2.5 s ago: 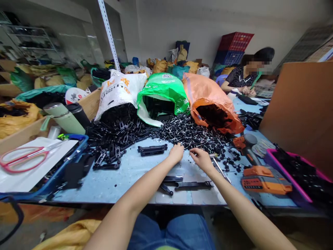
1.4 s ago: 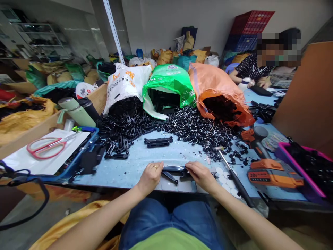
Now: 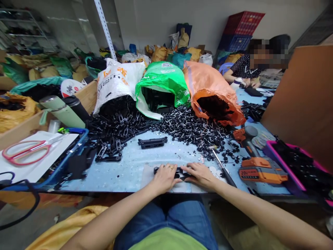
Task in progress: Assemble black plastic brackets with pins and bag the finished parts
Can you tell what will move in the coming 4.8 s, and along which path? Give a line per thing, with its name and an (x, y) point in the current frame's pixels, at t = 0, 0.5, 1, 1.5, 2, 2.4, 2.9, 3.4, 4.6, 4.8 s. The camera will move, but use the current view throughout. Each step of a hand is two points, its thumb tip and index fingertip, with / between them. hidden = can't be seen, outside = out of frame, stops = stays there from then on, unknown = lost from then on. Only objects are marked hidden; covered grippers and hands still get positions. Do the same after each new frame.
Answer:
black hinged plastic bracket: (176, 172) (180, 201) (155, 145) stops
black plastic bracket body: hidden hidden hidden (161, 102) (178, 161) (175, 171) (172, 169) (171, 158) (173, 168) (168, 169)
black slotted plastic link: hidden hidden hidden hidden (146, 153) (154, 163) (161, 161) (163, 159) (161, 170) (157, 174)
left hand: (175, 180)/(171, 166) (153, 194)/(169, 192) (159, 151)/(159, 137) (127, 124)/(125, 125) (134, 156)/(133, 155) (147, 165)/(148, 160) (156, 162)/(158, 154) (156, 161)/(159, 151) (153, 160)/(151, 154) (152, 169)/(151, 159)
right hand: (180, 179)/(177, 168) (168, 180)/(161, 174) (157, 110)/(155, 109) (156, 108)/(157, 105) (178, 165)/(173, 157) (171, 175)/(166, 164) (164, 157)/(160, 151) (165, 161)/(162, 148) (171, 148)/(168, 140) (198, 114)/(196, 112)

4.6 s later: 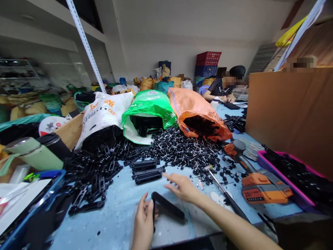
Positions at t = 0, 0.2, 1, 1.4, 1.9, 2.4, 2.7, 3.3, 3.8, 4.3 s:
black plastic bracket body: (168, 206) (163, 208) (165, 209) (154, 214) (151, 218) (170, 214) (170, 214) (170, 214) (171, 212) (169, 214)
black slotted plastic link: (154, 214) (149, 220) hidden hidden hidden (158, 235) stops
black plastic channel arm: hidden hidden (197, 164) (185, 222) (177, 219) (194, 224) (199, 221) (199, 221) (199, 221) (189, 223)
black-headed metal pin: hidden hidden hidden hidden hidden hidden hidden (149, 207) (156, 209) (152, 211)
black-headed metal pin: hidden hidden hidden hidden hidden hidden hidden (190, 173) (185, 204) hidden
left hand: (143, 201)/(140, 192) (142, 214)/(141, 200) (153, 211)/(159, 200) (172, 219)/(169, 204) (171, 229)/(165, 212) (165, 168)/(166, 167) (165, 169)/(167, 170) (141, 202)/(142, 206) (148, 212)/(150, 213) (144, 216)/(140, 201)
right hand: (161, 182)/(157, 171) (185, 137)/(183, 135) (194, 171)/(197, 169) (180, 226)/(183, 220) (175, 222)/(178, 217) (188, 228)/(187, 219) (181, 178)/(182, 174) (184, 176)/(182, 173) (180, 204)/(180, 203) (177, 215)/(177, 217)

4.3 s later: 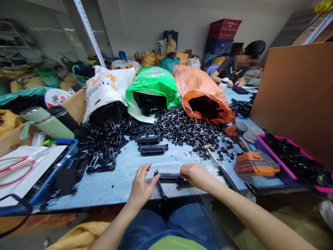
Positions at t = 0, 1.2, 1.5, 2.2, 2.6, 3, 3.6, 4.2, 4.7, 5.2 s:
black plastic bracket body: (170, 176) (160, 182) (174, 179) (173, 179) (179, 211) (161, 168) (149, 150) stops
black plastic channel arm: (186, 183) (198, 182) (187, 183) (188, 182) hidden hidden hidden hidden hidden hidden
black plastic bracket body: hidden hidden hidden hidden hidden hidden (151, 108) (155, 111) (180, 155) (169, 166)
left hand: (150, 175)/(146, 165) (155, 190)/(153, 195) (172, 191)/(168, 175) (173, 189)/(173, 173) (153, 204)/(165, 206) (156, 177)/(153, 161) (141, 144)/(139, 136) (121, 119)/(120, 120) (145, 177)/(147, 169) (150, 173)/(153, 166)
right hand: (177, 177)/(177, 178) (152, 184)/(146, 177) (180, 187)/(174, 175) (181, 185)/(179, 175) (180, 195)/(171, 200) (151, 152)/(149, 147) (149, 111)/(151, 108) (156, 114)/(157, 113) (188, 164)/(181, 160) (164, 169)/(162, 160)

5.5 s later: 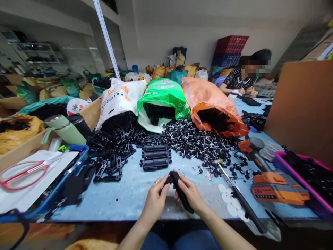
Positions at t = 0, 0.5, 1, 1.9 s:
black plastic bracket body: (182, 192) (179, 188) (175, 192) (174, 194)
black slotted plastic link: (166, 183) (170, 184) (163, 205) (162, 206)
left hand: (161, 185)/(162, 174) (164, 185)/(165, 176) (158, 190)/(151, 182) (156, 195)/(153, 184)
right hand: (171, 181)/(167, 170) (169, 191)/(165, 175) (197, 173)/(193, 170) (193, 167)/(194, 171)

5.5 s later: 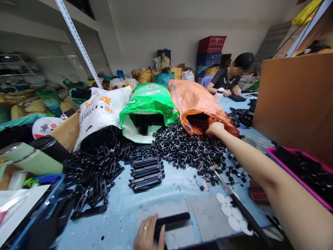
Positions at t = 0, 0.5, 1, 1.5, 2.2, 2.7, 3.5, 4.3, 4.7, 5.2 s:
black plastic bracket body: (173, 220) (178, 228) (163, 246) (165, 232) (162, 234) (167, 227) (172, 222) (173, 222) (174, 222) (176, 220)
black slotted plastic link: (157, 235) outside hidden hidden hidden hidden outside outside outside hidden
black plastic channel arm: hidden (222, 154) (213, 235) (199, 244) (193, 236) (213, 231) (213, 231) (193, 236) (197, 234) (197, 228)
black-headed metal pin: hidden hidden hidden hidden hidden (210, 182) (189, 222) hidden hidden hidden
left hand: (153, 227)/(152, 216) (158, 236)/(165, 224) (174, 230)/(176, 224) (179, 236)/(176, 217) (185, 249)/(176, 225) (192, 194)/(193, 194) (141, 232)/(144, 225) (146, 239)/(151, 230) (145, 242)/(152, 232) outside/(178, 228)
right hand: (200, 133)/(204, 120) (219, 160)/(220, 152) outside/(178, 238) outside/(199, 240) (192, 242)/(194, 232) (205, 185)/(204, 184) (184, 224)/(180, 219) (184, 231)/(177, 224) (187, 241)/(179, 222) (191, 245)/(180, 224)

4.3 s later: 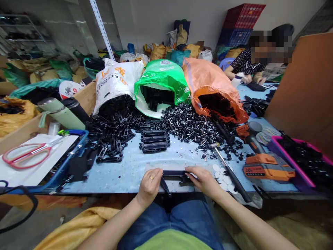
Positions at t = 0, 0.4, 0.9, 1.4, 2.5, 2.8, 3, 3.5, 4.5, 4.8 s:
black plastic bracket body: (173, 173) (174, 173) (175, 174) (176, 179) (186, 196) (190, 222) (165, 170) (151, 154) stops
black plastic bracket body: hidden hidden hidden hidden hidden hidden hidden hidden (176, 141) (179, 176)
left hand: (153, 175)/(158, 170) (152, 176)/(159, 171) (182, 188)/(177, 175) (176, 190)/(173, 184) (175, 191)/(167, 189) (153, 231)/(170, 203) (158, 185)/(158, 166) (138, 142)/(137, 134) (147, 161)/(152, 152) (150, 165)/(154, 157)
right hand: (182, 174)/(178, 171) (184, 181)/(180, 169) (185, 186)/(179, 173) (182, 186)/(176, 172) (194, 195)/(198, 196) (176, 185)/(163, 175) (162, 146)/(161, 140) (146, 109)/(147, 107) (166, 146)/(167, 140) (172, 182)/(170, 171)

